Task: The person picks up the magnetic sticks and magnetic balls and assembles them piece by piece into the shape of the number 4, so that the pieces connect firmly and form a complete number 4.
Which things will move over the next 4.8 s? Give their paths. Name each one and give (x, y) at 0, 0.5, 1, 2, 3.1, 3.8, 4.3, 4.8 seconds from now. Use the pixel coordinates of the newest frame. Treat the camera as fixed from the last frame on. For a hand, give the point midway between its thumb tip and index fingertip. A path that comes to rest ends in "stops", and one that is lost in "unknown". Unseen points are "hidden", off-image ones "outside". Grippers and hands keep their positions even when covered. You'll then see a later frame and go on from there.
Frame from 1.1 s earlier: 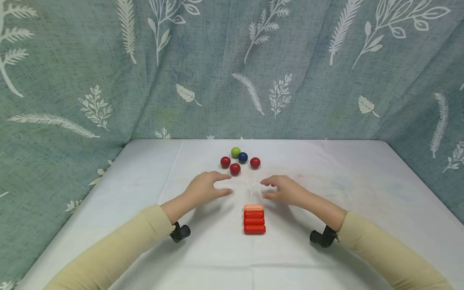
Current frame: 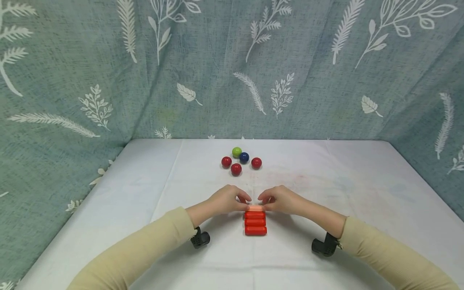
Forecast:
peach magnetic stick: (255, 208) (256, 207) (256, 200) (252, 193) (255, 190) (252, 184) stops
red magnetic ball: (236, 169) (236, 169) (236, 169) (236, 169) (235, 177) (235, 184) stops
left hand: (241, 205) (241, 206) (241, 201) (241, 191) (229, 176) (229, 183) stops
right hand: (252, 205) (253, 204) (252, 199) (247, 193) (246, 191) (244, 186) stops

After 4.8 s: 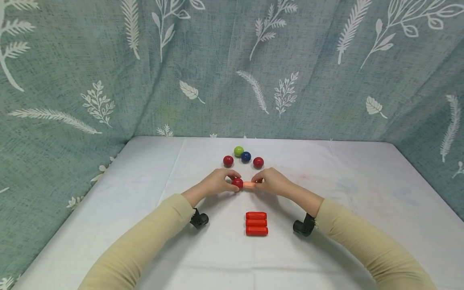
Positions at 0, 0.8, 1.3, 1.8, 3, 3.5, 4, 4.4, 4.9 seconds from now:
red magnetic ball: (259, 163) (259, 163) (258, 162) (260, 165) (267, 184) stops
right hand: (244, 186) (252, 164) (247, 161) (249, 164) (257, 183) stops

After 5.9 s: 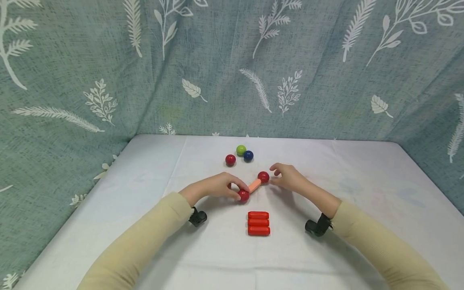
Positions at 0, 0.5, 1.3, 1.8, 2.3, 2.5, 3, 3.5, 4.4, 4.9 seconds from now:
peach magnetic stick: (254, 185) (249, 185) stops
red magnetic ball: (263, 177) (255, 174) (246, 173) stops
red magnetic stick: (258, 215) (258, 215) (260, 214) (262, 210) (260, 199) stops
right hand: (261, 177) (254, 203) (255, 214) (256, 212) (255, 201) (254, 201) (254, 201) (255, 197) (241, 154) (237, 157)

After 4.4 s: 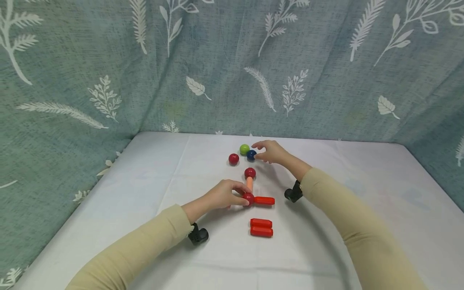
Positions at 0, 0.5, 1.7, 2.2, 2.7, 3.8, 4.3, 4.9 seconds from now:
peach magnetic stick: (249, 184) (250, 184) (250, 184) (250, 184) (250, 184) (248, 185) (240, 186) (235, 184)
red magnetic ball: (248, 199) (248, 199) (248, 199) (248, 199) (248, 199) (247, 200) (239, 202) (234, 199)
red magnetic ball: (250, 173) (250, 174) (250, 174) (250, 173) (250, 173) (249, 174) (240, 175) (235, 173)
red magnetic stick: (265, 201) (264, 201) (265, 201) (265, 200) (265, 200) (264, 201) (255, 202) (250, 200)
blue magnetic ball: (252, 155) (252, 157) (267, 165) (281, 182) (286, 197) (281, 202) (272, 202) (266, 200)
left hand: (242, 198) (242, 199) (242, 198) (242, 198) (241, 198) (241, 199) (233, 200) (228, 198)
right hand: (245, 153) (241, 157) (256, 165) (270, 181) (274, 196) (269, 202) (261, 203) (255, 200)

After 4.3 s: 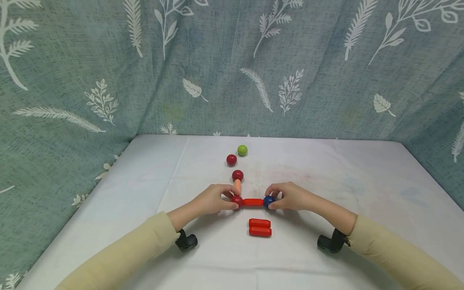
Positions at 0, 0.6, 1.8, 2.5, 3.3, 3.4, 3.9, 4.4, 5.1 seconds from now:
red magnetic stick: (260, 223) (260, 223) (260, 223) (259, 222) (286, 219) (287, 219) (288, 212) (283, 198) (268, 181)
right hand: (259, 203) (253, 200) (253, 200) (253, 219) (274, 219) (275, 219) (275, 210) (271, 194) (258, 176)

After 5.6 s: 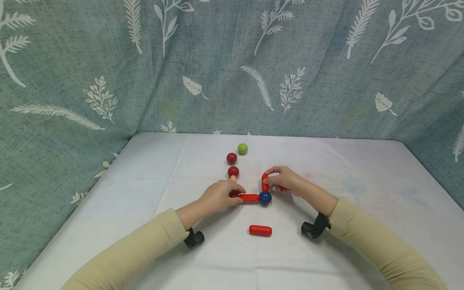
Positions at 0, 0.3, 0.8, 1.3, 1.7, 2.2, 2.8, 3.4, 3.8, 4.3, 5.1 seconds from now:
red magnetic ball: (232, 159) (232, 159) (232, 159) (232, 159) (232, 159) (232, 159) (232, 159) (232, 159) (233, 160) (247, 158) (259, 169)
left hand: (236, 197) (236, 198) (235, 197) (248, 195) (248, 196) (248, 197) (230, 167) (225, 154) (228, 158) (241, 156) (252, 169)
right hand: (256, 178) (255, 179) (252, 181) (252, 180) (253, 181) (254, 186) (255, 188) (254, 189) (253, 195) stops

